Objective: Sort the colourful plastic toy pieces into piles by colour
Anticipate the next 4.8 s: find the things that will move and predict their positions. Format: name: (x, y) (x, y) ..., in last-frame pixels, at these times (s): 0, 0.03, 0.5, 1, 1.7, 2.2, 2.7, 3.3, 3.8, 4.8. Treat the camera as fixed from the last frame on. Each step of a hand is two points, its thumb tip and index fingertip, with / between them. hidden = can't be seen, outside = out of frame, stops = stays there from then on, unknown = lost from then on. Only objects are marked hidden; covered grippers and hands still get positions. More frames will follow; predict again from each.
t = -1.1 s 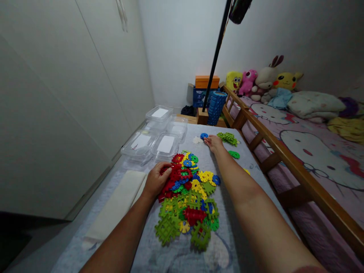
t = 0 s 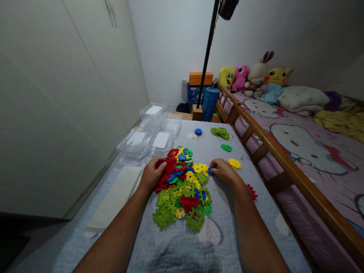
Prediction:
blue gear piece: (210, 171) (211, 171) (201, 138) (200, 135) (199, 131) stops
yellow gear piece: hidden hidden hidden hidden hidden hidden (208, 171) (214, 161) (236, 162) (235, 164)
right hand: (213, 171)/(211, 170) (213, 170)/(211, 170) (203, 139)/(206, 138) unknown

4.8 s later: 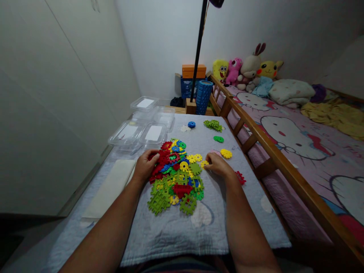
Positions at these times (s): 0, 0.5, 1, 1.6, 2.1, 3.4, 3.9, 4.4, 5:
yellow gear piece: (205, 165) (231, 151) (226, 153) (226, 153) hidden hidden hidden hidden hidden
yellow gear piece: (198, 158) (198, 158) (198, 158) (198, 157) (226, 151) (226, 153) hidden hidden hidden
yellow gear piece: (192, 159) (192, 159) (192, 159) (192, 159) (192, 159) (193, 159) (214, 150) (226, 153) (226, 153)
right hand: (206, 167)/(207, 164) (232, 151)/(234, 150) (232, 153)/(232, 153) (199, 159)/(198, 155) (228, 150)/(228, 149) (196, 159)/(196, 159) (217, 151)/(215, 150) (231, 153)/(232, 153) (193, 160)/(190, 158)

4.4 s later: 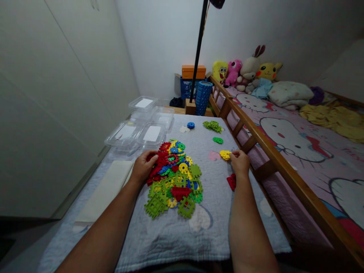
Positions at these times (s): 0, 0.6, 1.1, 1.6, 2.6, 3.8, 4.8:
yellow gear piece: (189, 161) (189, 161) (189, 160) (190, 160) (220, 158) stops
right hand: (231, 154)/(232, 154) (192, 162)/(188, 160) (193, 162)/(191, 161) (192, 162)/(192, 161) (226, 157)/(224, 156) unknown

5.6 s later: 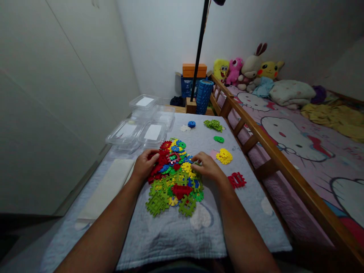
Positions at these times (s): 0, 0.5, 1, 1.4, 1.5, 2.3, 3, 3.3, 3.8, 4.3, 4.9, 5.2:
yellow gear piece: (187, 167) (191, 165) (225, 153) (225, 153) (224, 152) (224, 152) hidden hidden hidden hidden hidden hidden
lime green square piece: (198, 168) (198, 168) (198, 168) (198, 168) (198, 168) (200, 167) (208, 128) stops
right hand: (194, 165)/(193, 163) (195, 163)/(194, 162) (230, 153)/(230, 153) (230, 155)/(230, 154) (226, 153)/(225, 153) (200, 165)/(203, 164) (209, 130)/(211, 128) (210, 131)/(207, 129) (210, 134)/(208, 133) (217, 142)/(215, 138) (218, 149)/(218, 145) (217, 160)/(216, 153)

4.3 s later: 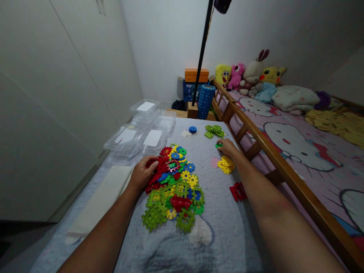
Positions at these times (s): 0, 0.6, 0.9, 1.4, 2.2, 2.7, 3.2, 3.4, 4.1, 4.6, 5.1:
lime green square frame piece: (196, 196) (196, 196) (196, 196) (196, 196) (196, 197) (209, 181) (223, 135) stops
right hand: (219, 148)/(217, 144) (220, 156)/(220, 152) (218, 168)/(217, 161) (231, 186)/(233, 175) (201, 206)/(197, 189) (206, 190)/(209, 178) (224, 140)/(228, 138) (225, 138)/(226, 137) (225, 137)/(225, 134) (192, 169)/(188, 165) (177, 170)/(175, 170)

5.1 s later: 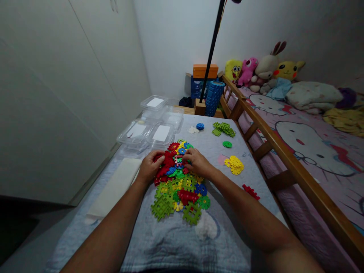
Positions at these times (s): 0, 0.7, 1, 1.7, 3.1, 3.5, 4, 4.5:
red square frame piece: (179, 161) (246, 181) (250, 195) (249, 196) (249, 195) (249, 195) (249, 195) (245, 199)
red square piece: (188, 196) (188, 196) (188, 196) (188, 196) (234, 199) (239, 200) (244, 199) (242, 201)
right hand: (185, 165)/(182, 165) (248, 189)/(248, 188) (252, 204)/(252, 202) (245, 197)/(248, 189) (238, 205)/(236, 204) (242, 208)/(241, 211) (245, 208)/(245, 208) (240, 206)/(241, 187)

